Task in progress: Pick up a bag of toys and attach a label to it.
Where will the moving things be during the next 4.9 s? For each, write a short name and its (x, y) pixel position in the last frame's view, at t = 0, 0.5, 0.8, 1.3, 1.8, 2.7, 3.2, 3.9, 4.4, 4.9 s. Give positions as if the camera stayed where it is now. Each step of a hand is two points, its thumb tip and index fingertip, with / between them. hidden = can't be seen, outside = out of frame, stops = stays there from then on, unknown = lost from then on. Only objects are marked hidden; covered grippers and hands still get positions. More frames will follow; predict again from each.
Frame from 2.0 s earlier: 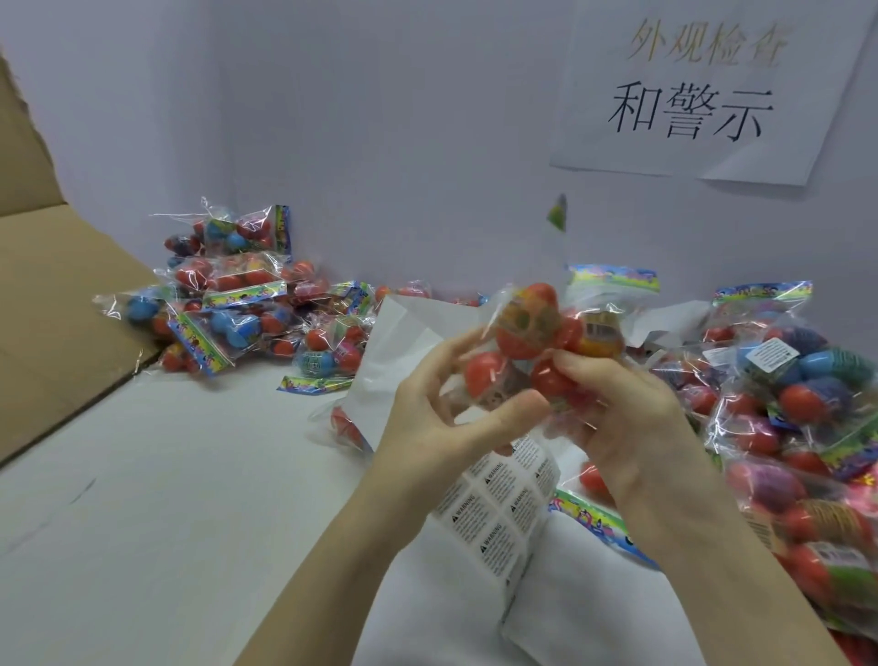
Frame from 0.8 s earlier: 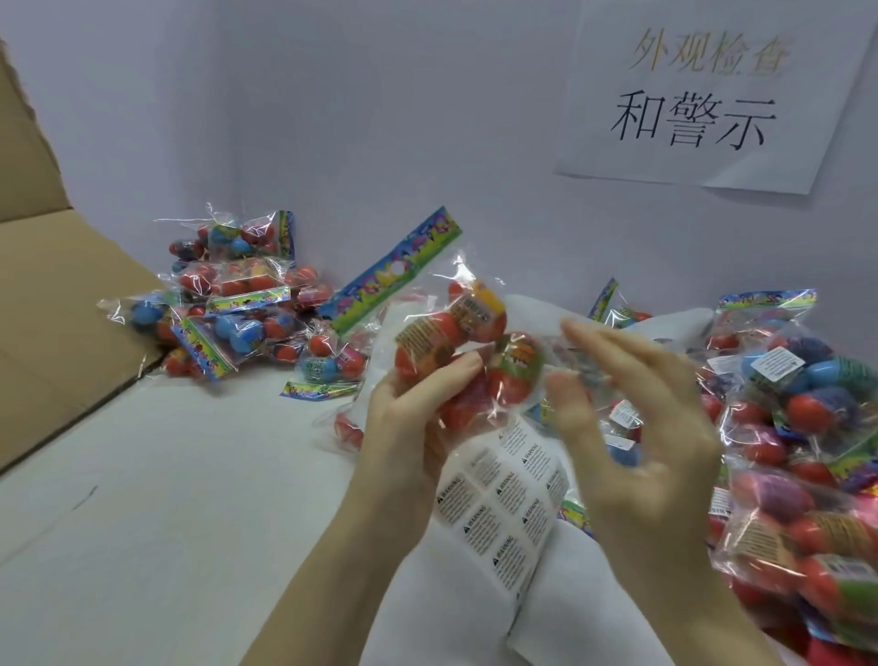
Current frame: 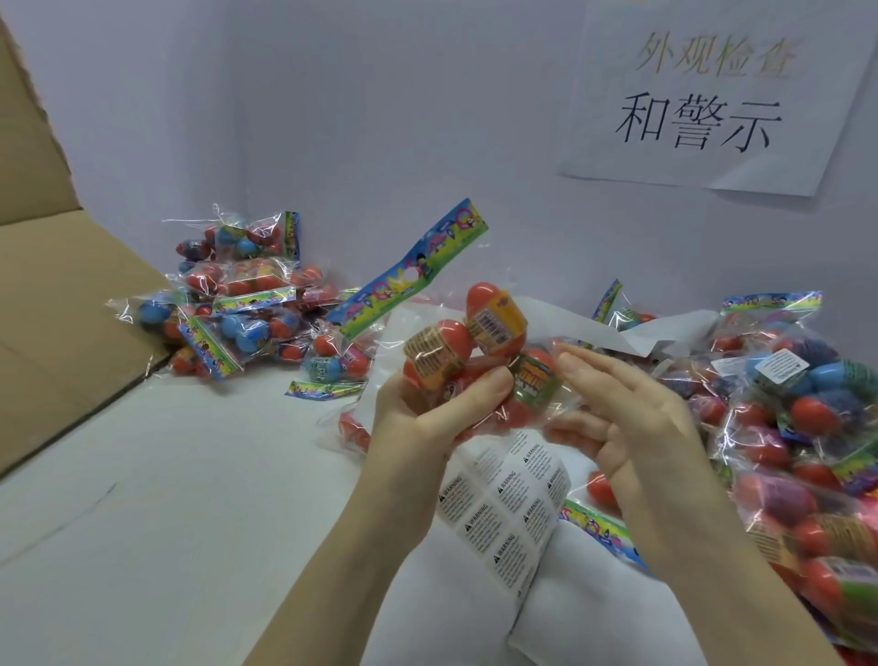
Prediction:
clear bag of toy eggs (red, orange, pink): (466, 343) (535, 352) (460, 342) (458, 357) (472, 340) (411, 368) (407, 368) (503, 297) (384, 303) (427, 317)
sheet of warning labels: (501, 494) (501, 494) (501, 494) (501, 494) (501, 494) (501, 494) (501, 494) (501, 494) (479, 490) (491, 479)
left hand: (517, 384)/(524, 358) (523, 347)/(541, 346) (495, 379)/(504, 333) (495, 383)/(494, 340) (502, 368)/(490, 332) (478, 417)/(479, 387) (477, 420)/(471, 361) (495, 392)/(454, 284) (395, 335)/(410, 318) (432, 369)/(461, 355)
right hand: (552, 376)/(532, 350) (545, 377)/(576, 327) (574, 359)/(576, 317) (571, 388)/(541, 376) (568, 391)/(560, 365) (483, 422)/(494, 419) (499, 410)/(498, 424) (545, 379)/(579, 375) (488, 437)/(506, 385) (518, 410)/(526, 379)

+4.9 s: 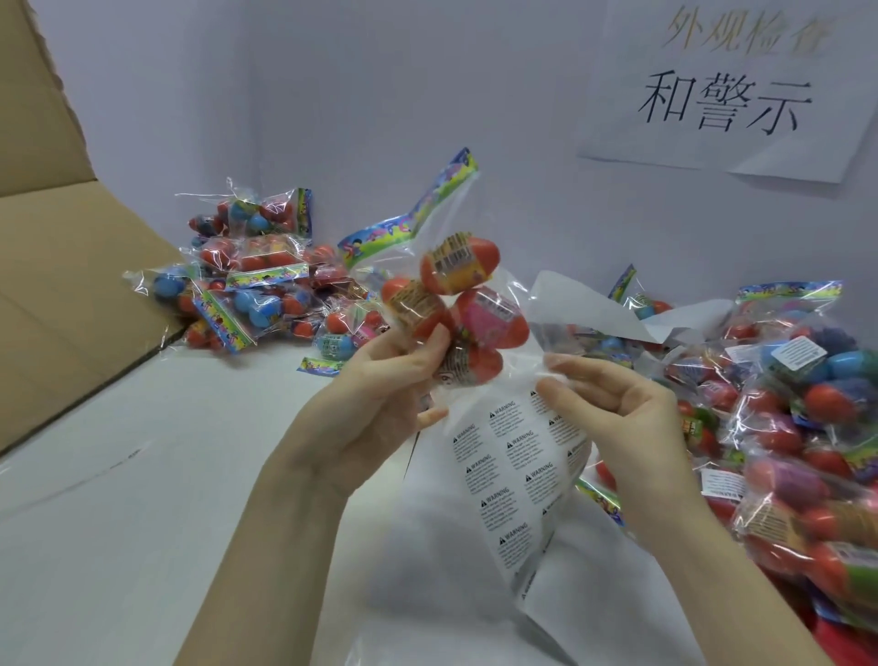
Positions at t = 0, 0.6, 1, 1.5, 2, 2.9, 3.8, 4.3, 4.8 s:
clear bag of toy eggs (red, orange, pink): (446, 291) (437, 320) (445, 316) (440, 326) (405, 328) (423, 314) (476, 357) (468, 347) (475, 345)
sheet of warning labels: (505, 453) (501, 454) (500, 455) (498, 455) (490, 457) (494, 475) stops
white warning label: (545, 401) (545, 401) (535, 407) (530, 406) (529, 405) (551, 363) (652, 320) (554, 367) (548, 379)
left hand: (450, 342)/(478, 331) (451, 339)/(473, 322) (459, 346)/(478, 337) (460, 346)/(477, 336) (429, 339)/(441, 333) (440, 328)/(461, 321) (516, 358)/(520, 364) (512, 366)/(512, 346) (531, 380)/(534, 349)
right hand: (533, 387)/(542, 357) (526, 391)/(538, 367) (525, 395)/(541, 384) (524, 394)/(534, 389) (528, 394)/(535, 395) (545, 364)/(566, 365) (627, 336)/(678, 315) (558, 370)/(574, 360) (529, 377)/(558, 358)

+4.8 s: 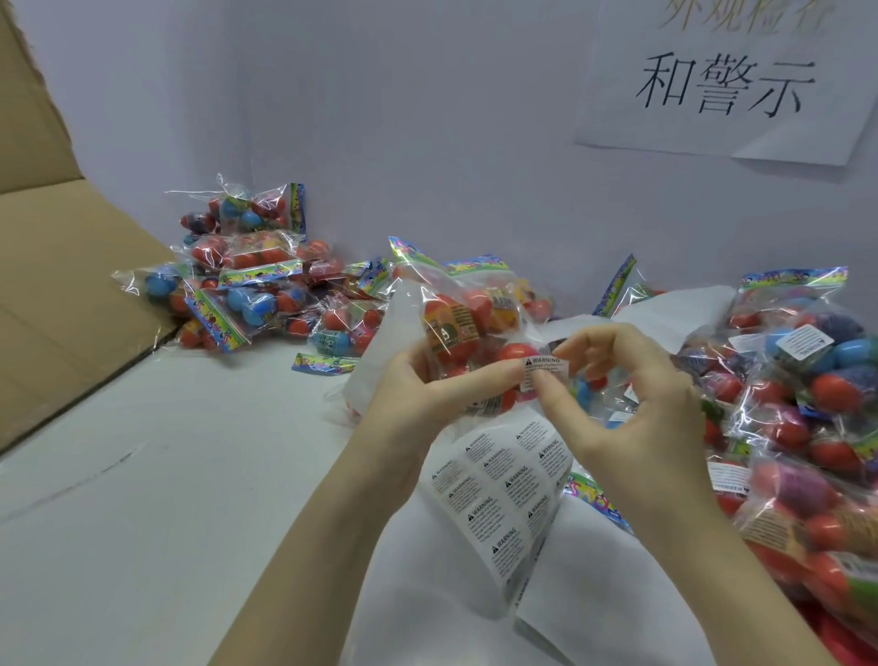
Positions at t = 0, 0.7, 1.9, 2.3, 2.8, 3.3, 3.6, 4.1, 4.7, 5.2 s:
clear bag of toy eggs (red, orange, pink): (469, 341) (489, 336) (493, 340) (771, 234) (804, 300) (839, 369) stops
clear bag of toy eggs (red, orange, green): (508, 291) (508, 291) (508, 291) (508, 291) (508, 291) (516, 276) (572, 181) (544, 363) (521, 332) (509, 314)
white warning label: (546, 373) (542, 389) hidden hidden hidden (819, 326) stops
left hand: (528, 375)/(531, 343) (526, 392)/(528, 348) (504, 363)/(512, 341) (410, 269)/(438, 297) (493, 244)/(461, 265) (496, 227)/(488, 246) (499, 116)/(517, 130) (584, 358)/(532, 352) (541, 380)/(519, 328) (548, 356)/(518, 357)
right hand: (525, 373)/(556, 353) (569, 356)/(513, 388) (523, 382)/(495, 365) (755, 277)/(675, 253) (525, 393)/(530, 399) (538, 382)/(544, 392) (576, 313)/(603, 285) (552, 376)/(570, 294) (530, 358)/(520, 385) (528, 391)/(528, 342)

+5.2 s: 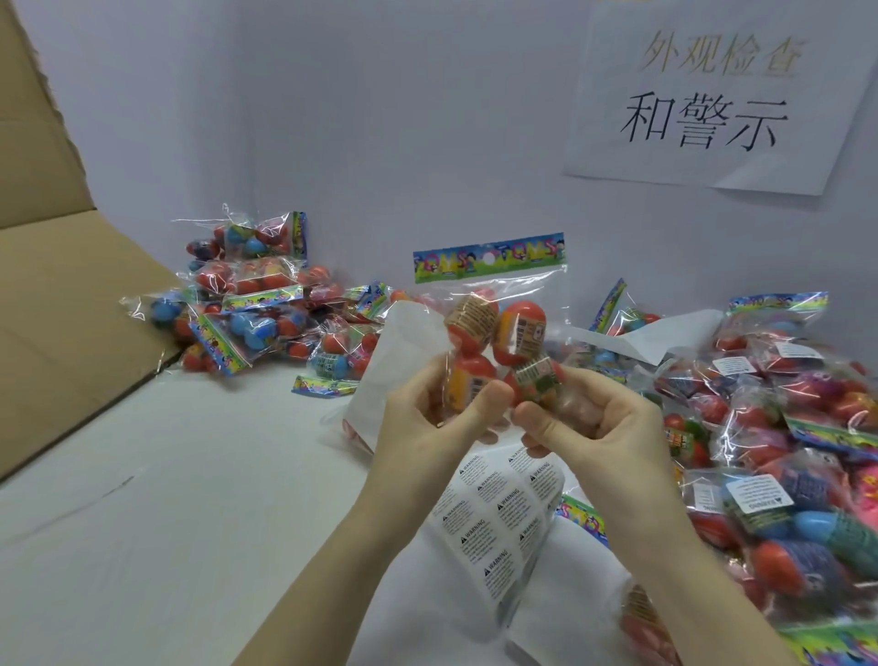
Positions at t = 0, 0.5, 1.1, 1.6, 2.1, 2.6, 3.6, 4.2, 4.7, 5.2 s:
clear bag of toy eggs (red, orange, green): (497, 343) (543, 335) (482, 338) (486, 327) (502, 328) (449, 341) (455, 350) (397, 348) (394, 367) (436, 350)
sheet of warning labels: (491, 505) (491, 505) (491, 505) (491, 505) (491, 505) (491, 505) (491, 505) (491, 505) (501, 470) (494, 471)
left hand: (533, 383)/(506, 383) (508, 367)/(457, 318) (464, 353)/(491, 341) (460, 354)/(488, 358) (481, 359)/(454, 325) (501, 376)/(500, 352) (497, 378)/(500, 364) (443, 351)/(450, 328) (413, 378)/(415, 380) (469, 388)/(489, 362)
right hand: (514, 416)/(516, 368) (516, 376)/(549, 344) (500, 391)/(511, 363) (560, 373)/(532, 385) (581, 358)/(556, 376) (537, 369)/(547, 334) (535, 387)/(507, 355) (498, 398)/(511, 345) (527, 403)/(541, 371) (500, 401)/(494, 386)

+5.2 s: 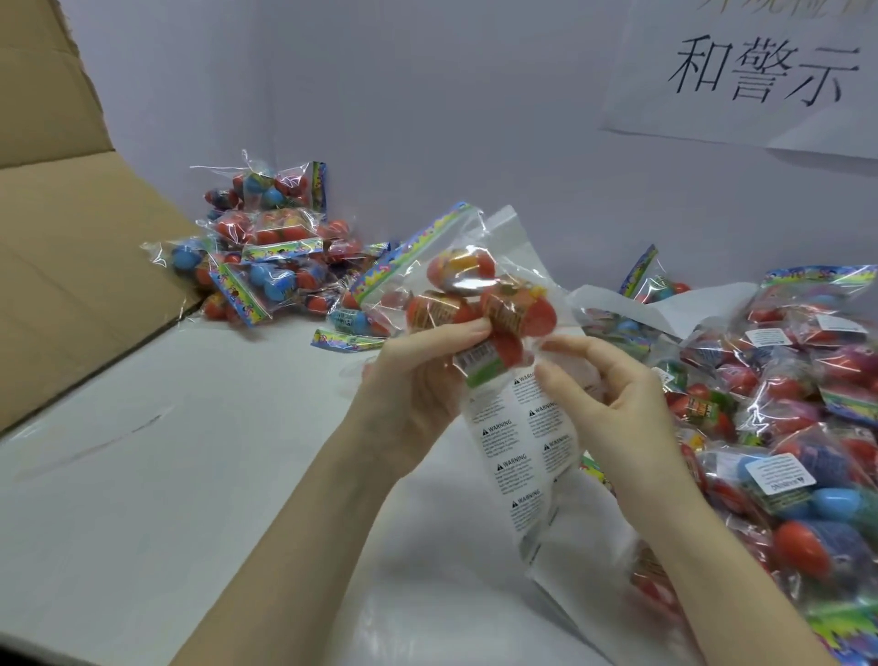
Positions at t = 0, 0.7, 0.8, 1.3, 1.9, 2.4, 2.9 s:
clear bag of toy eggs (red, orange, green): (466, 299) (456, 311) (460, 315) (463, 320) (426, 307) (501, 326) (491, 317)
sheet of warning labels: (519, 426) (515, 429) (516, 430) (511, 435) (494, 443) (508, 454) (508, 454)
white warning label: (527, 389) (522, 388) (523, 391) (520, 394) (594, 338) (660, 314) (640, 304)
left hand: (500, 339)/(523, 313) (466, 316)/(487, 291) (471, 318)/(493, 291) (476, 329)/(493, 314) (468, 339)/(460, 309) (549, 358)/(526, 325) (546, 358)/(535, 335)
right hand: (526, 358)/(522, 341) (528, 384)/(510, 361) (534, 385)/(514, 368) (547, 365)/(522, 378) (541, 367)/(587, 326) (565, 358)/(661, 290) (655, 314)/(668, 294)

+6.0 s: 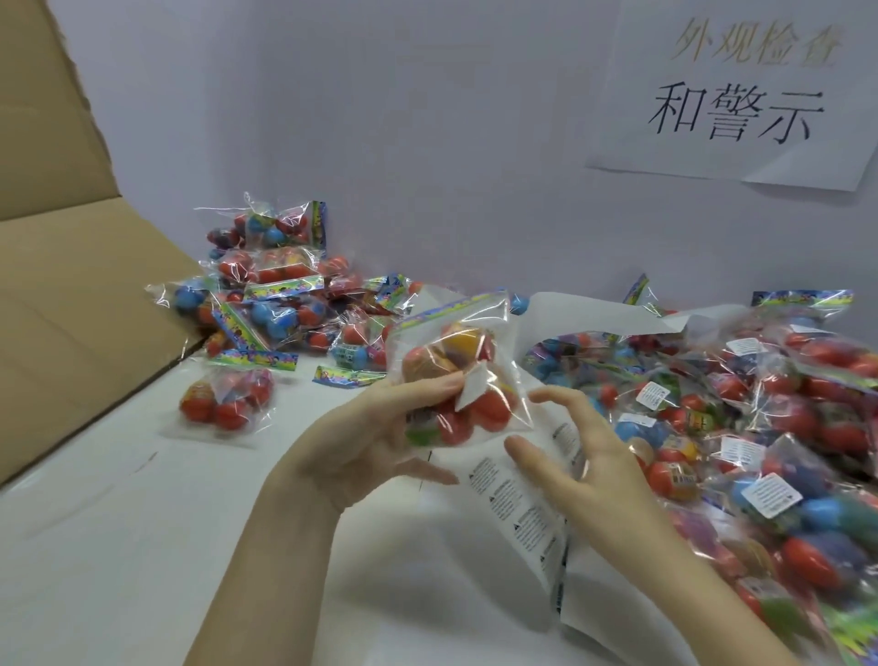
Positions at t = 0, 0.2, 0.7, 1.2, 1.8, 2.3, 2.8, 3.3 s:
clear bag of toy eggs (red, orange, green): (456, 378) (462, 365) (575, 339) (682, 371) outside stops
clear bag of toy eggs (red, pink, navy): (226, 398) (226, 398) (226, 398) (239, 387) (667, 330) (630, 360) (603, 376) (613, 400)
sheet of warning labels: (510, 488) (556, 500) stops
white warning label: (475, 386) (500, 393) (624, 360) (718, 384) outside stops
left hand: (480, 402)/(492, 396) (485, 393)/(506, 383) (528, 426)/(525, 355) (281, 403)/(239, 373) (574, 395)/(626, 343) (614, 419)/(588, 390) (601, 401)/(587, 417) (625, 437)/(591, 424)
right hand: (495, 437)/(511, 398) (557, 401)/(552, 380) (636, 356)/(617, 334) (638, 373)/(692, 323) (749, 396)/(609, 345) (655, 400)/(592, 341) (610, 425)/(609, 364) (624, 390)/(595, 390)

